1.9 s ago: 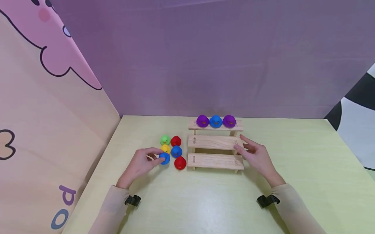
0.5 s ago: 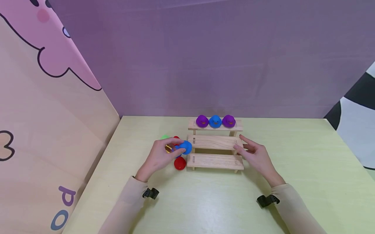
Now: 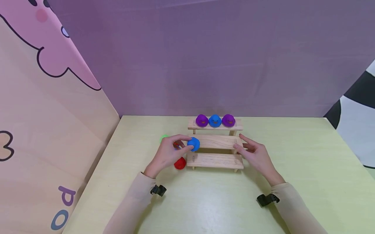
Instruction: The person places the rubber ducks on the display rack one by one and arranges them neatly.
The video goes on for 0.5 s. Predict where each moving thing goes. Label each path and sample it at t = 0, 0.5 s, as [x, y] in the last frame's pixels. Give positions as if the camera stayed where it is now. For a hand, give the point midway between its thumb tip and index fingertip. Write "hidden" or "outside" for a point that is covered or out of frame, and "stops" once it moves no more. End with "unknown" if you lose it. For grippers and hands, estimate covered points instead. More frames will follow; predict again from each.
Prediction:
blue rubber duck: [194, 144] [205, 140]
left hand: [200, 143] [210, 140]

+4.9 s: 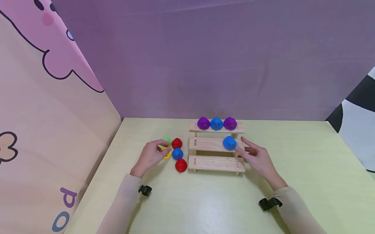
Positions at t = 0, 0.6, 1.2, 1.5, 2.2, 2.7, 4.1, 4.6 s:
yellow rubber duck: [167, 153] [166, 154] [166, 154] [167, 153] [169, 151] [172, 149] [187, 144] [198, 142]
left hand: [178, 147] [176, 151] [175, 151] [176, 150] [178, 147] [181, 146] [195, 141] [204, 140]

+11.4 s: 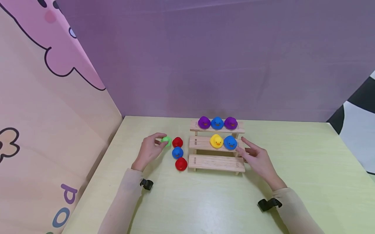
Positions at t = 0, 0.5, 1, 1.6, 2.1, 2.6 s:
green rubber duck: [166, 141] [170, 139] [177, 140] [184, 140] [191, 139] [199, 140]
left hand: [175, 138] [179, 138] [186, 138] [192, 138] [198, 137] [207, 137]

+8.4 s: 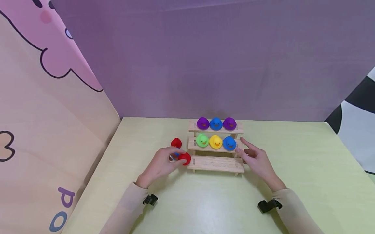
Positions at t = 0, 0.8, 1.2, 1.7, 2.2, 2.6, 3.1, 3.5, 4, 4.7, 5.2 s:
red rubber duck: [185, 159] [205, 162] [213, 162] [222, 163] [227, 164] stops
left hand: [193, 157] [213, 160] [221, 160] [229, 162] [236, 163] [237, 161] [238, 162] [238, 161] [238, 161] [222, 161] [210, 158]

